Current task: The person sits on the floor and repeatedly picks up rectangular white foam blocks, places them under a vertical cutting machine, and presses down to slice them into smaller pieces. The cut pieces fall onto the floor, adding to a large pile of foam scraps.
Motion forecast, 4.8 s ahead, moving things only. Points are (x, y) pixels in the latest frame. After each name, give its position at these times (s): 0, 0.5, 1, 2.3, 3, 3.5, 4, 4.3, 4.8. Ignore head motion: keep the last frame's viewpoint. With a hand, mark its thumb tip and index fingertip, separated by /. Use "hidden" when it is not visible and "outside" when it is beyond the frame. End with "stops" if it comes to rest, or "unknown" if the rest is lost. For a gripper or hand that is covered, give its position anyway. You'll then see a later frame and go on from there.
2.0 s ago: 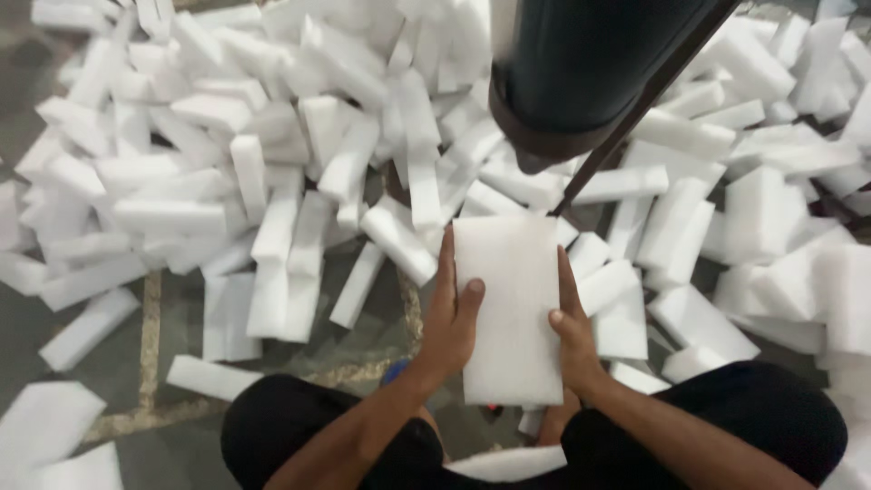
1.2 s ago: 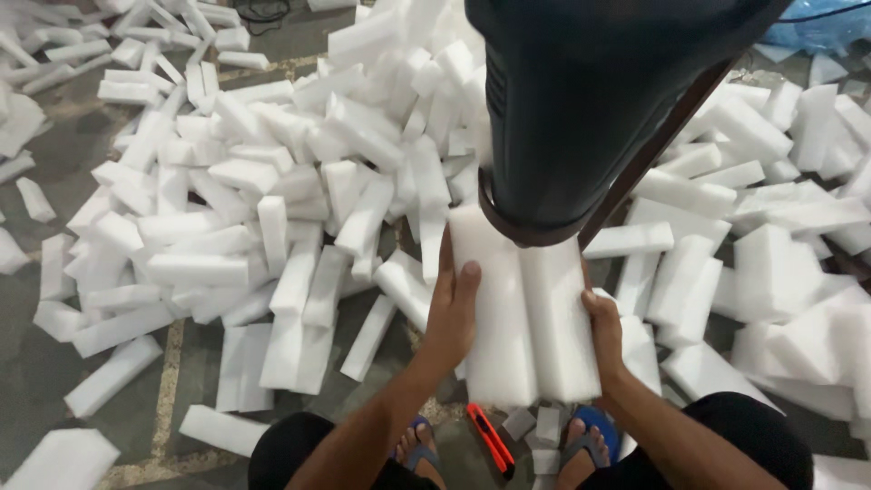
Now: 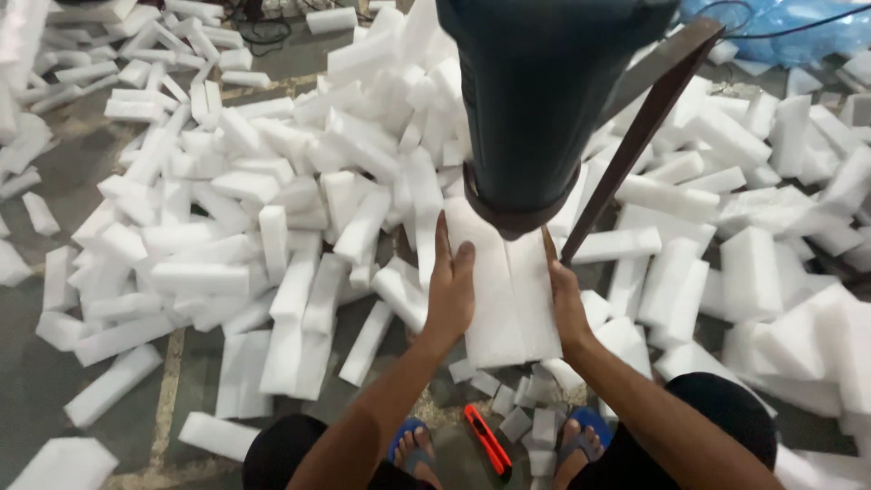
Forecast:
white foam block pair: (504, 286) (510, 382) (542, 365) (504, 252) (502, 320) (285, 322) hidden hidden hidden
left hand: (469, 247)/(446, 217) (488, 365)/(455, 315) (505, 419)/(482, 353) (502, 275)/(463, 211) (499, 380)/(510, 368) (256, 358)/(232, 320) (321, 344)/(300, 308) (550, 388)/(541, 339) (562, 408)/(565, 347)
right hand: (553, 263)/(535, 244) (531, 405)/(556, 328) (576, 362)/(578, 287) (562, 201)/(545, 193) (583, 308)/(544, 283) (558, 315)/(548, 297) outside outside outside

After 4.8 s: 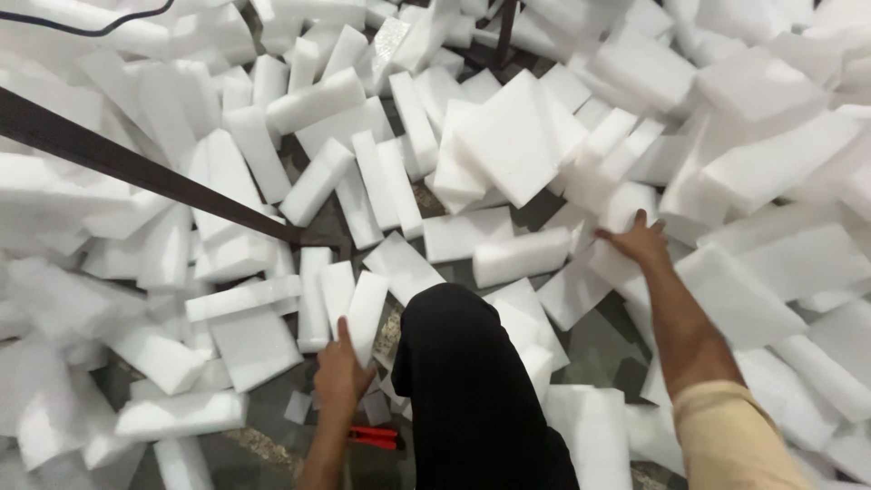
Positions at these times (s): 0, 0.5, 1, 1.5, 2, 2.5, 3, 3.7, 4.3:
white foam block: (365, 313) (258, 394) (191, 476) (167, 481) (189, 463) (182, 476) (177, 476) (81, 430) outside
white foam block: (627, 211) (513, 236) (258, 387) (243, 396) (257, 396) (259, 401) (262, 394) (229, 327) (172, 292)
left hand: (374, 371)/(337, 321) (269, 426)/(256, 407) outside/(136, 463) (170, 489)/(104, 469) (192, 475)/(138, 443) (184, 483)/(128, 453) (167, 483)/(109, 455) (25, 440)/outside outside
right hand: (592, 231)/(643, 200) (529, 270)/(528, 228) (300, 432)/(253, 338) (242, 437)/(238, 360) (266, 444)/(238, 352) (266, 445)/(240, 355) (266, 436)/(245, 348) (206, 333)/(204, 303) (82, 226)/(96, 235)

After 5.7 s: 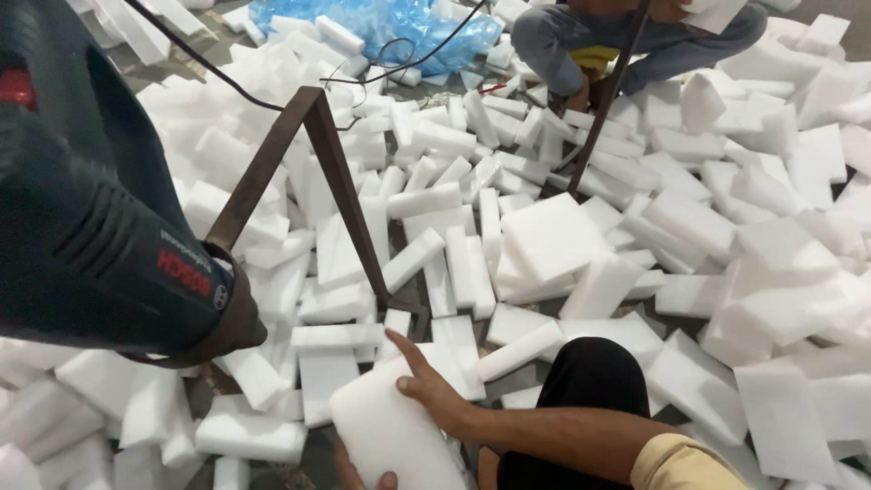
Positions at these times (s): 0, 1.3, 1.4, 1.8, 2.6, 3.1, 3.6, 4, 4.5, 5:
white foam block: (374, 433) (311, 409) (300, 389) (332, 442) (390, 476) (317, 416) (278, 346) (342, 387) hidden hidden
white foam block: (415, 419) (351, 383) (341, 365) (378, 452) (430, 462) (344, 365) (337, 319) (341, 365) hidden hidden
left hand: (385, 436)/(354, 403) (270, 355)/(253, 339) (257, 342)/(242, 325) (328, 430)/(313, 404) (375, 455)/(324, 400) (365, 449)/(375, 429) (304, 397)/(309, 368) (344, 426)/(313, 379) unknown
right hand: (401, 386)/(391, 333) (325, 308)/(316, 296) (322, 292)/(317, 280) (346, 399)/(332, 383) (390, 412)/(371, 390) (396, 364)/(383, 350) (370, 335)/(365, 298) (364, 331)/(370, 319) (334, 382)/(334, 361) (509, 294)/(489, 282)

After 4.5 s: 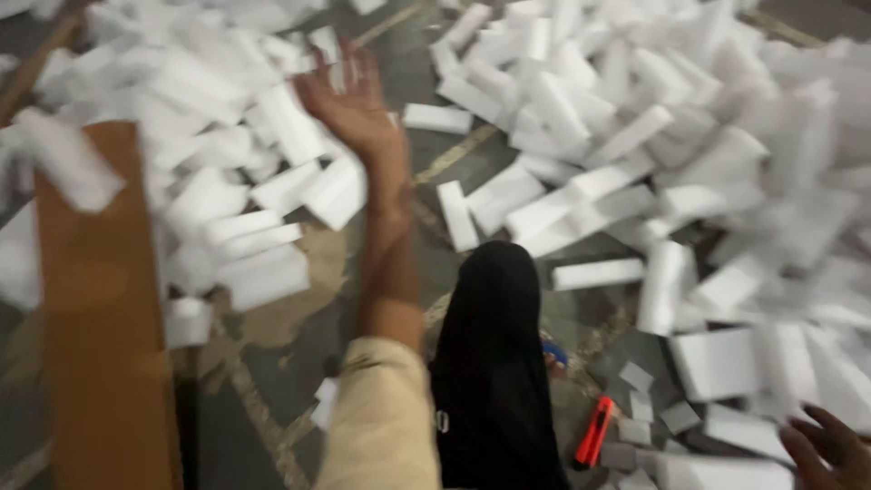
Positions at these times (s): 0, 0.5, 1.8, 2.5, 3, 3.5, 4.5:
white foam block: hidden hidden (694, 360) (749, 463) (771, 424) (767, 427) (765, 451)
white foam block: hidden hidden outside outside (802, 481) (808, 484) outside
left hand: (332, 85)/(317, 57) (705, 281)/(698, 233) (676, 382)/(676, 336) (750, 452)/(768, 429) (772, 419)/(806, 348) (780, 415)/(799, 360) (743, 449)/(788, 382)
right hand: (766, 402)/(779, 396) outside outside outside (804, 488)/outside outside outside

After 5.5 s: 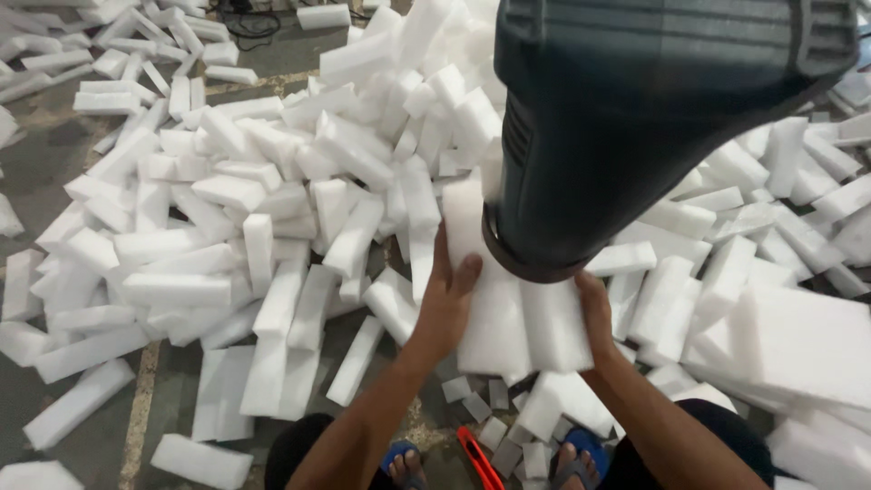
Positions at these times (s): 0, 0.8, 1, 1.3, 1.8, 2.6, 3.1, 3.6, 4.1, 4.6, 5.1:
white foam block: (487, 297) (480, 278) (489, 312) (492, 374) (505, 416) (472, 366) (484, 269) (479, 306) hidden hidden hidden
white foam block: (558, 320) (542, 302) (542, 320) (544, 377) (557, 408) (528, 343) (546, 308) (513, 308) hidden hidden hidden
left hand: (475, 254)/(452, 218) (472, 236)/(449, 200) (480, 282)/(454, 240) (493, 359)/(460, 303) (510, 433)/(474, 359) (468, 386)/(498, 376) (474, 295)/(456, 251) (464, 339)/(443, 293) (10, 394)/outside (425, 373)/(422, 325) (522, 336)/(527, 292)
right hand: (579, 275)/(549, 271) (562, 252)/(553, 250) (563, 295)/(563, 278) (553, 395)/(578, 332) (544, 470)/(582, 386) (558, 387)/(559, 332) (598, 292)/(579, 265) (548, 304)/(551, 284) (535, 331)/(527, 308) outside/(572, 461) outside

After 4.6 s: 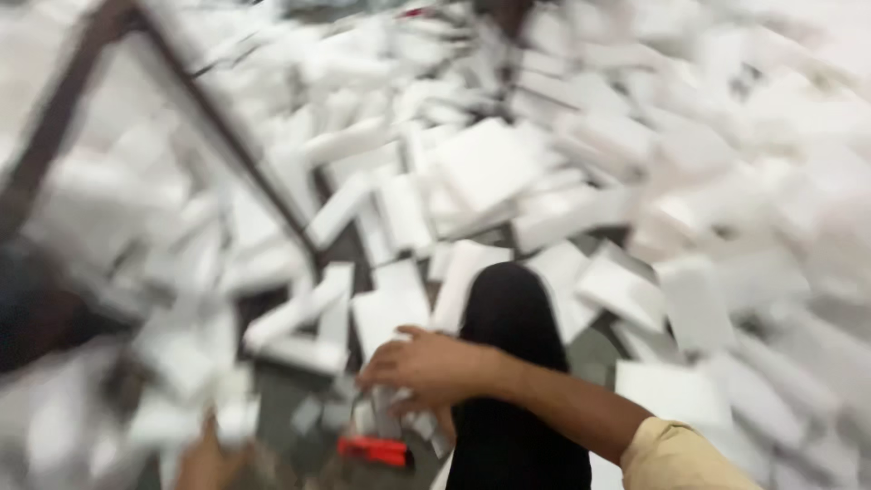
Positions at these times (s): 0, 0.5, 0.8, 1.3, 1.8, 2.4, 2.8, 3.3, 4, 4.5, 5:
white foam block: hidden (326, 295) (326, 295) (329, 331) (280, 409) (232, 427) (244, 410) (242, 420) (232, 399) (142, 332) outside
white foam block: hidden (623, 268) (623, 268) (570, 256) (361, 298) (296, 371) (298, 363) (304, 368) (309, 342) (266, 286) (238, 266)
left hand: (249, 426)/(210, 392) (314, 315)/(287, 279) (355, 303)/(326, 279) (326, 357)/(300, 328) (290, 396)/(215, 356) (251, 402)/(183, 389) (247, 399)/(203, 373) (269, 402)/(203, 384) (246, 385)/(192, 365) (122, 308)/(79, 289) (21, 245)/outside
right hand: (394, 410)/(357, 378) (604, 291)/(632, 261) (658, 317)/(714, 278) (555, 286)/(587, 242) (377, 312)/(367, 224) (305, 351)/(296, 316) (315, 349)/(299, 302) (320, 353)/(306, 304) (328, 331)/(317, 292) (255, 233)/(247, 245) (190, 175)/(188, 184)

